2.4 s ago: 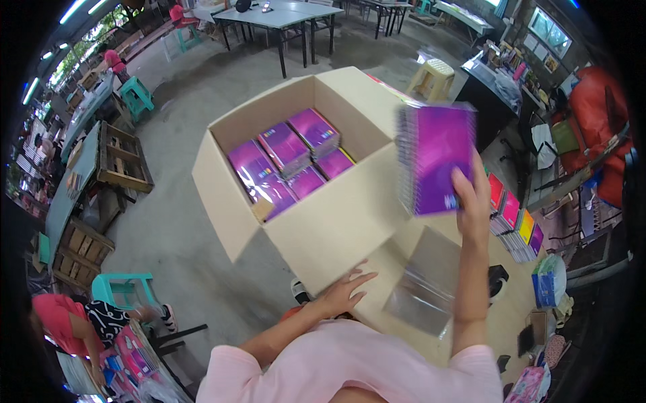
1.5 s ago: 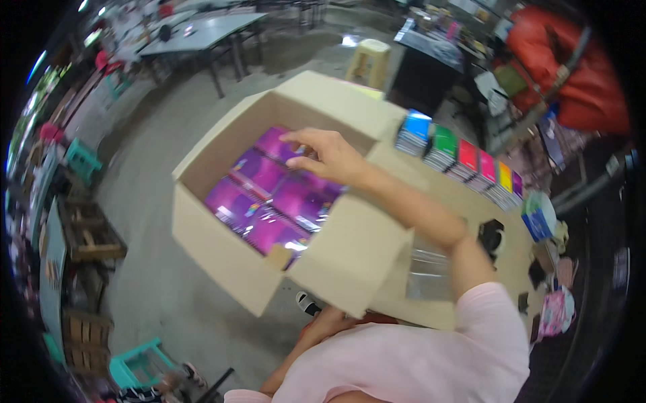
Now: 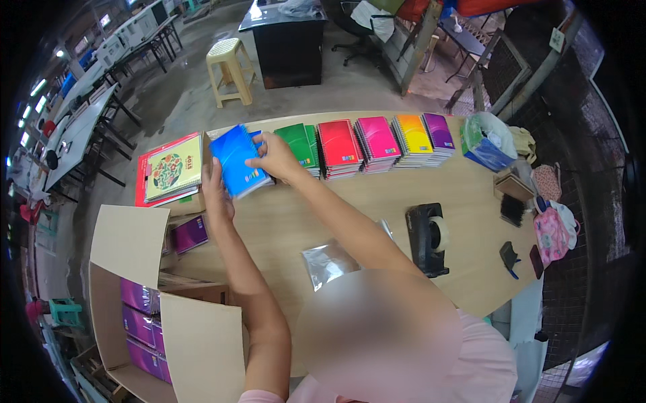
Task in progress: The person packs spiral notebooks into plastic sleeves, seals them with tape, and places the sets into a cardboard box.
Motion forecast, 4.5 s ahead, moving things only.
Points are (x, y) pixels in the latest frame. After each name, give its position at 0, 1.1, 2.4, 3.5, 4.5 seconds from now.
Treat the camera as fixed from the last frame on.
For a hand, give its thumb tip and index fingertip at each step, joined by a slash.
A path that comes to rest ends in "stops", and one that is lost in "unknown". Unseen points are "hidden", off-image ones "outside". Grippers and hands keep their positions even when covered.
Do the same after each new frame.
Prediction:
set of assorted-color spiral notebooks: (238, 161) (343, 209) (334, 237) (329, 233) (360, 258)
left hand: (212, 159)/(218, 157) (330, 205)/(338, 195) (331, 239)/(336, 232) (329, 236)/(328, 225) (355, 261)/(358, 252)
right hand: (244, 165)/(253, 143) (371, 196)/(378, 183) (345, 141)/(355, 131) (377, 153)/(378, 130) (437, 143)/(437, 136)

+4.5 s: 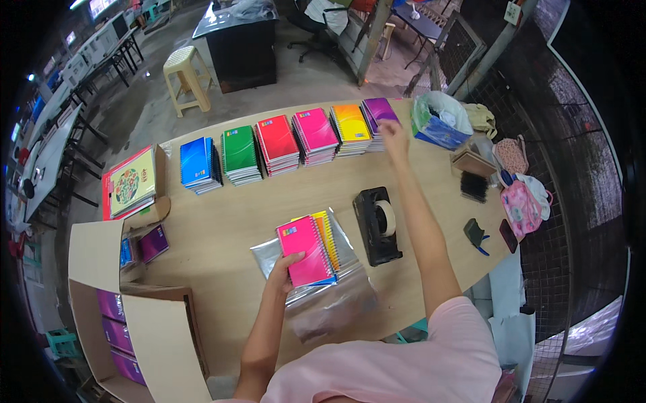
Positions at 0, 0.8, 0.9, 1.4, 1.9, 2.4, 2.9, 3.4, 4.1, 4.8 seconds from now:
set of assorted-color spiral notebooks: (307, 250) (308, 246) (305, 247) (298, 250) (318, 272) (372, 334) (322, 280) (307, 282) (317, 280) (320, 277)
left hand: (301, 253)/(305, 244) (305, 249)/(306, 239) (302, 249)/(303, 239) (299, 253)/(297, 241) (300, 290)/(307, 272) (350, 342)/(368, 324) (325, 316)/(298, 260) (320, 299)/(289, 273) (319, 303)/(301, 271) (296, 311)/(265, 272)
right hand: (378, 128)/(378, 121) (380, 121)/(391, 122) (378, 121)/(386, 121) (390, 141)/(381, 141) (334, 279)/(335, 259) (376, 322)/(355, 308) (324, 306)/(337, 255) (300, 302)/(313, 263) (308, 297)/(323, 267) (300, 287)/(305, 261)

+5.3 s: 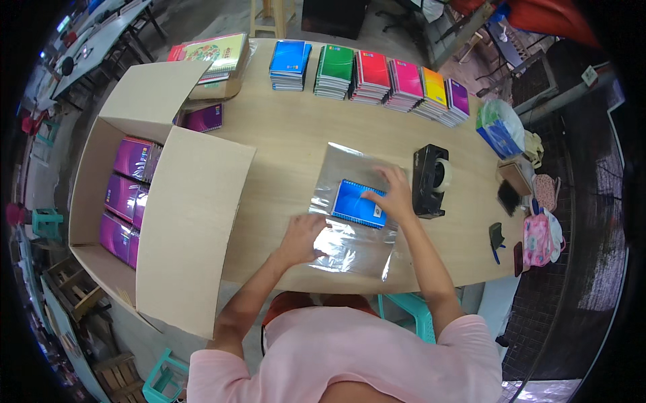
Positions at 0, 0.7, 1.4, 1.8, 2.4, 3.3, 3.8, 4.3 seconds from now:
left hand: (324, 248)/(327, 222) (304, 207)/(310, 198) (342, 217)/(336, 186) (367, 244)/(375, 219) (362, 248)/(371, 223) (355, 232)/(374, 214) (366, 224)/(367, 210) (366, 216)/(360, 197)
right hand: (362, 194)/(377, 176) (387, 242)/(389, 239) (399, 206)/(400, 205) (360, 171)/(366, 184) (378, 168)/(378, 167) (372, 195)/(368, 190) (369, 201)/(365, 197) (364, 202)/(360, 198)

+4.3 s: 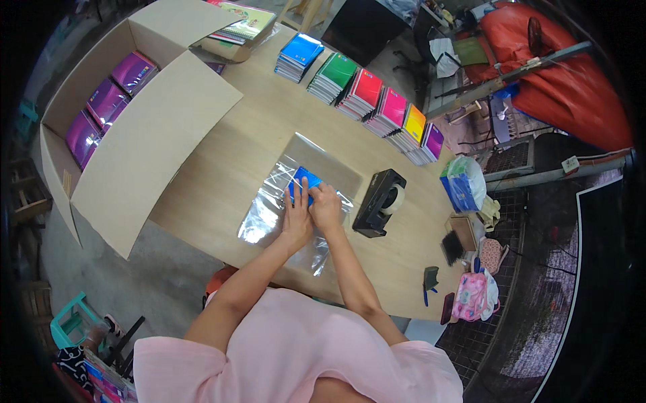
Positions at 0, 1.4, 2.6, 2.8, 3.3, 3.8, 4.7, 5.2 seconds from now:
set of assorted-color spiral notebooks: (308, 188) (312, 193) (322, 196) (319, 200) (318, 199) (320, 196) stops
clear plastic wrapping sheet: (298, 199) (308, 200) (322, 196) (319, 197) (318, 199) (320, 196) stops
left hand: (310, 213)/(311, 193) (292, 201)/(302, 190) (315, 223)/(297, 181) (295, 218)/(284, 183) (276, 205)/(319, 207) (319, 215)/(325, 202) (316, 195)/(318, 188) (319, 198)/(320, 195)
right hand: (313, 198)/(310, 193) (349, 217)/(345, 216) (309, 215)/(326, 185) (332, 222)/(354, 192) (332, 200)/(333, 196) (316, 196)/(336, 156) (371, 218)/(373, 216) (371, 233)/(367, 234)

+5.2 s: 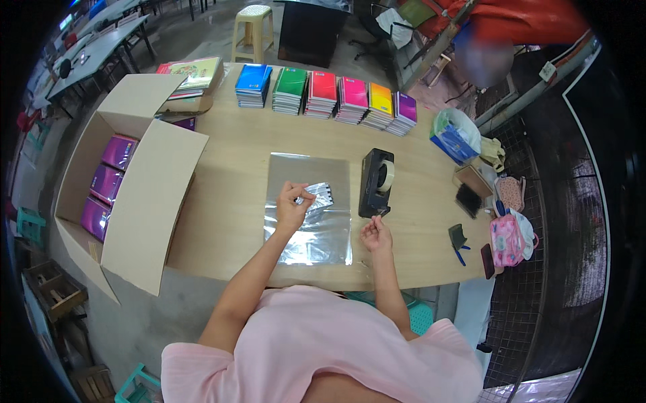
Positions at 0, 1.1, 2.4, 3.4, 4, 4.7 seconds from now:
left hand: (313, 199)/(312, 196) (324, 202)/(327, 163) (305, 219)/(300, 197) (299, 226)/(328, 212) (326, 217)/(324, 201) (325, 205)/(317, 204)
right hand: (379, 214)/(375, 217) (325, 205)/(332, 218) (313, 207)/(324, 195) (324, 200)/(315, 191) (320, 199)/(318, 167) (326, 184)/(327, 172)

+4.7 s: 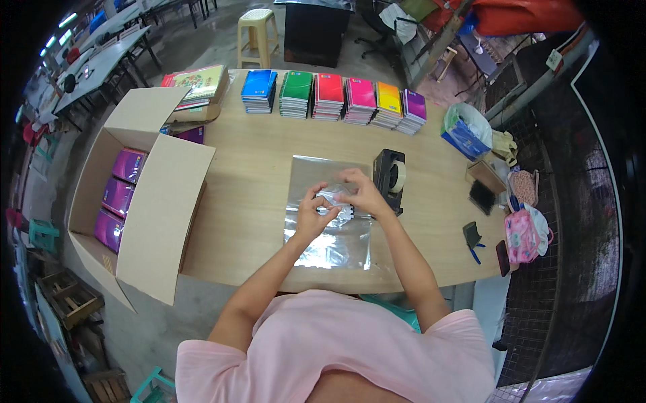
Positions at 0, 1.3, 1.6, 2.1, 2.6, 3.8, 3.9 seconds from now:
set of assorted-color spiral notebooks: (335, 207) (343, 207) (340, 209) (336, 210) (336, 200) (110, 164) (124, 158)
clear plastic wrapping sheet: (335, 201) (343, 207) (340, 209) (336, 210) (336, 200) (110, 164) (124, 158)
left hand: (339, 209)/(330, 208) (337, 210)/(339, 207) (338, 210)/(338, 211) (335, 226)/(344, 205) (333, 213)/(324, 164) (113, 302)/(92, 298) (111, 309)/(92, 305)
right hand: (339, 188)/(339, 177) (389, 222)/(384, 225) (354, 209)/(352, 219) (346, 213)/(349, 223) (336, 210)/(347, 219) (112, 154)/(114, 128) (125, 151)/(129, 132)

